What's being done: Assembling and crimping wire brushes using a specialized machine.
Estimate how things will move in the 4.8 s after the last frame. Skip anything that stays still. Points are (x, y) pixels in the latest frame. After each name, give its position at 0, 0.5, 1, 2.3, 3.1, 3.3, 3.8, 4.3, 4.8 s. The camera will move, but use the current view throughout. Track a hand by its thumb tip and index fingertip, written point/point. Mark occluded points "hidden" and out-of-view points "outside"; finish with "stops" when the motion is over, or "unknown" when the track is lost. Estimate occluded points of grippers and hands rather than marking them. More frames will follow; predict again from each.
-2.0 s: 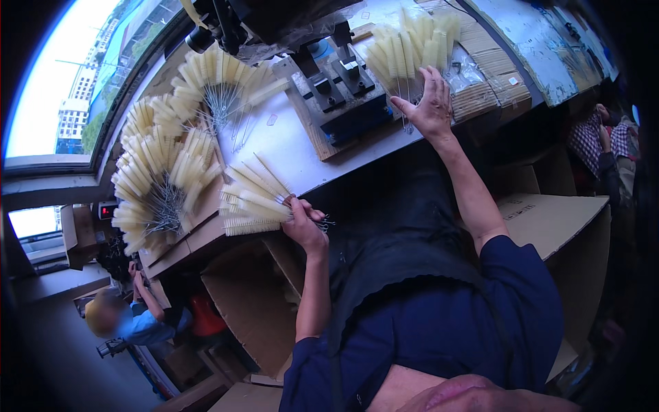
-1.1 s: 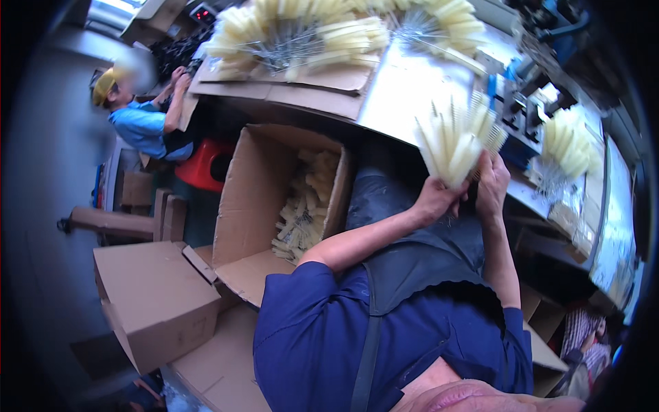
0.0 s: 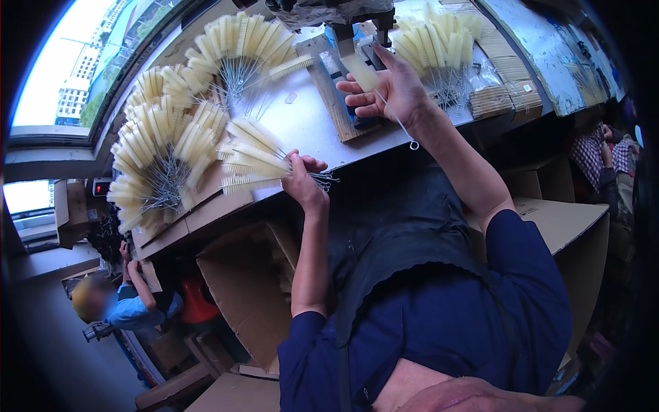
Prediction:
bunch of cream-bristled wire brushes: (268, 165) (272, 162) (274, 161) (283, 151) (292, 174) (289, 171) (280, 163) (284, 157) (286, 153)
cream-bristled wire brush: (376, 91) (399, 104) (408, 96) (428, 83) hidden hidden hidden hidden hidden
cream-bristled wire brush: hidden hidden hidden hidden (371, 110) (374, 106) (360, 104) (403, 99) (413, 91)
left hand: (293, 156)/(297, 153) (297, 154)/(300, 153) (296, 155)/(303, 151) (306, 153)/(307, 145) (321, 166)/(331, 160) (314, 164)/(325, 158) (305, 157)/(314, 153) (307, 154)/(318, 151) (310, 151)/(318, 142)
right hand: (370, 49)/(349, 76) (392, 81)/(387, 96) (397, 65)/(395, 80) (415, 58)/(414, 73) (356, 84)/(351, 98) (359, 72)/(352, 90) (343, 74)/(338, 92) (397, 71)/(389, 90) (400, 63)/(396, 82)

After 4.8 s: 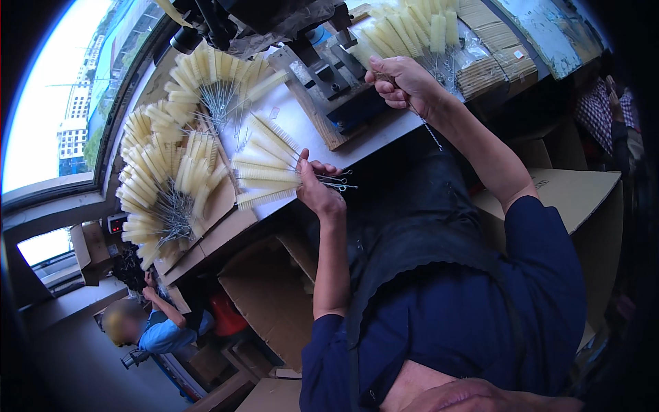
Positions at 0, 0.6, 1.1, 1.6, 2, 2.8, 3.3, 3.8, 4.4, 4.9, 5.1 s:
bunch of cream-bristled wire brushes: (278, 170) (320, 158) (274, 200) (274, 191) (269, 187) (268, 171) (279, 156) (279, 156) (273, 171) (274, 176) (282, 174)
cream-bristled wire brush: hidden (339, 131) (357, 113) (347, 105) (379, 103) (399, 88) (486, 61) (486, 25) (578, 35) (521, 41) (482, 51)
left hand: (301, 165)/(308, 153) (349, 151)/(354, 143) (295, 187)/(305, 174) (296, 179)/(305, 170) (292, 176)/(300, 168) (285, 170)/(294, 158) (294, 157)/(306, 148) (293, 160)/(300, 150) (291, 168)/(298, 167) (294, 170)/(303, 165) (305, 172)/(313, 168)
right hand: (372, 58)/(372, 79) (328, 122)/(329, 115) (330, 81)/(326, 96) (329, 57)/(318, 90) (366, 77)/(366, 99) (388, 54)/(386, 74) (481, 34)/(472, 47) (477, 8)/(495, 4) unknown

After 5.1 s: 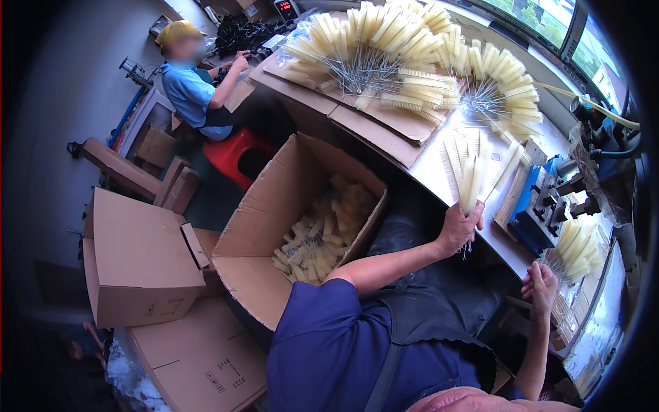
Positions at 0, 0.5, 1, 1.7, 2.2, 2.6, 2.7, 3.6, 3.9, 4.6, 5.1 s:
bunch of cream-bristled wire brushes: (467, 183) (429, 184) (362, 152) (364, 152) (377, 167) (375, 150) (414, 165) (441, 160) (437, 154) (434, 157) (441, 158)
cream-bristled wire brush: (581, 298) (532, 222) (502, 249) (505, 260) (502, 263) (503, 261) (507, 263) (557, 191) (541, 218) (536, 244) (548, 250)
left hand: (479, 205)/(479, 210) (444, 197)/(450, 197) (382, 158)/(390, 157) (379, 157)/(389, 158) (389, 172)/(399, 175) (391, 158)/(403, 158) (427, 175)/(436, 178) (453, 173)/(455, 176) stops
right hand: (540, 262)/(534, 268) (547, 204)/(534, 197) (514, 229)/(504, 234) (519, 242)/(507, 246) (518, 245)/(506, 250) (519, 246)/(505, 248) (522, 248)/(509, 248) (552, 210)/(538, 207) (561, 200)/(538, 196) (546, 232)/(536, 238) (558, 234)/(548, 241)

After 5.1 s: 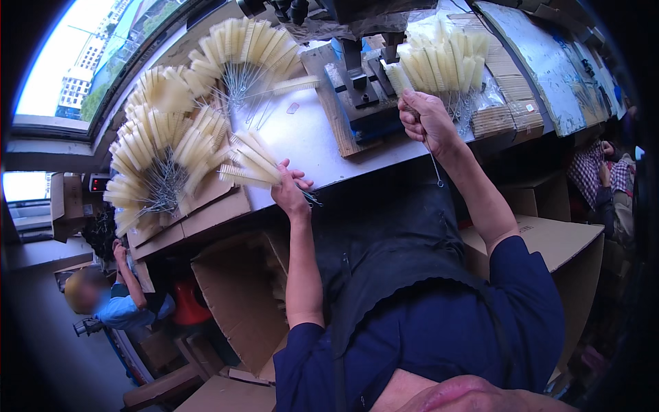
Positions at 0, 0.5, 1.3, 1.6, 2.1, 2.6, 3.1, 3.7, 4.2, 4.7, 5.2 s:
bunch of cream-bristled wire brushes: (263, 170) (262, 169) (338, 174) (338, 174) (302, 171) (256, 168) (256, 169) (256, 170) (256, 171) (260, 166) (350, 166)
cream-bristled wire brush: hidden hidden (359, 153) (379, 135) (441, 133) (388, 123) (365, 59) (391, 116) (414, 110) (442, 81) hidden
left hand: (280, 167)/(288, 161) (281, 166)/(287, 159) (355, 175)/(361, 171) (357, 177)/(365, 171) (320, 170)/(329, 165) (274, 163)/(282, 156) (275, 162)/(284, 157) (276, 163)/(284, 158) (276, 164)/(284, 160) (279, 162)/(285, 154) (367, 169)/(380, 172)
right hand: (407, 91)/(406, 107) (409, 85)/(407, 102) (358, 141)/(355, 135) (380, 116)/(375, 122) (440, 114)/(427, 115) (381, 102)/(375, 113) (385, 73)/(363, 95) (387, 97)/(383, 117) (404, 83)/(406, 103) (429, 64)/(430, 74) (354, 138)/(351, 138)

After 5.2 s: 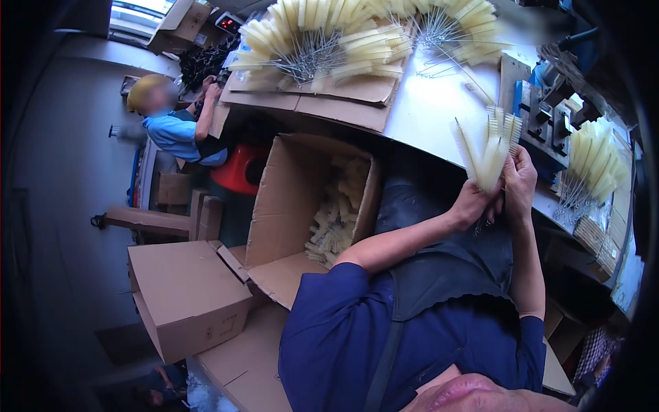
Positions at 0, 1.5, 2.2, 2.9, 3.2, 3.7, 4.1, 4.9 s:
bunch of cream-bristled wire brushes: (484, 167) (414, 115) (413, 117) (415, 118) (415, 118) (416, 117) (418, 114) (421, 113)
cream-bristled wire brush: (508, 157) (535, 153) (517, 138) (551, 168) stops
left hand: (496, 180)/(500, 191) (436, 125)/(445, 128) (433, 126)/(443, 129) (435, 126)/(443, 130) (434, 127)/(442, 130) (434, 126)/(442, 129) (431, 125)/(439, 123) (435, 126)/(445, 129)
right hand: (505, 150)/(500, 147) (542, 123)/(534, 134) (523, 110)/(509, 117) (561, 143)/(554, 155) (560, 143)/(556, 155) (561, 147)/(558, 156) (564, 155)/(559, 163) (559, 147)/(561, 159)

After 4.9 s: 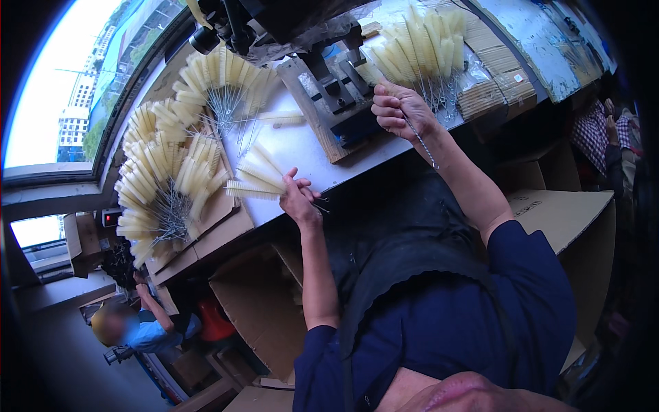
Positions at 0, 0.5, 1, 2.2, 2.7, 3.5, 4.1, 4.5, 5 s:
bunch of cream-bristled wire brushes: (268, 179) (271, 176) (283, 168) (305, 169) (291, 166) (278, 113) (258, 165) (262, 171) (262, 172)
cream-bristled wire brush: (394, 106) (396, 104) (425, 57) hidden hidden hidden hidden hidden hidden
cream-bristled wire brush: hidden hidden hidden (390, 134) (397, 142) (387, 143) (359, 116) (362, 108) (366, 124)
left hand: (285, 178)/(296, 170) (288, 175)/(300, 168) (297, 166)/(310, 161) (320, 170)/(331, 167) (307, 168)/(315, 164) (260, 126)/(262, 112) (273, 163)/(285, 158) (279, 167)/(289, 162) (279, 168)/(289, 163)
right hand: (380, 83)/(390, 92) (384, 77)/(386, 92) (417, 45)/(421, 47) (382, 114)/(379, 129) (391, 122)/(392, 139) (378, 124)/(381, 143) (347, 93)/(352, 111) (350, 68)/(336, 98) (356, 105)/(358, 124)

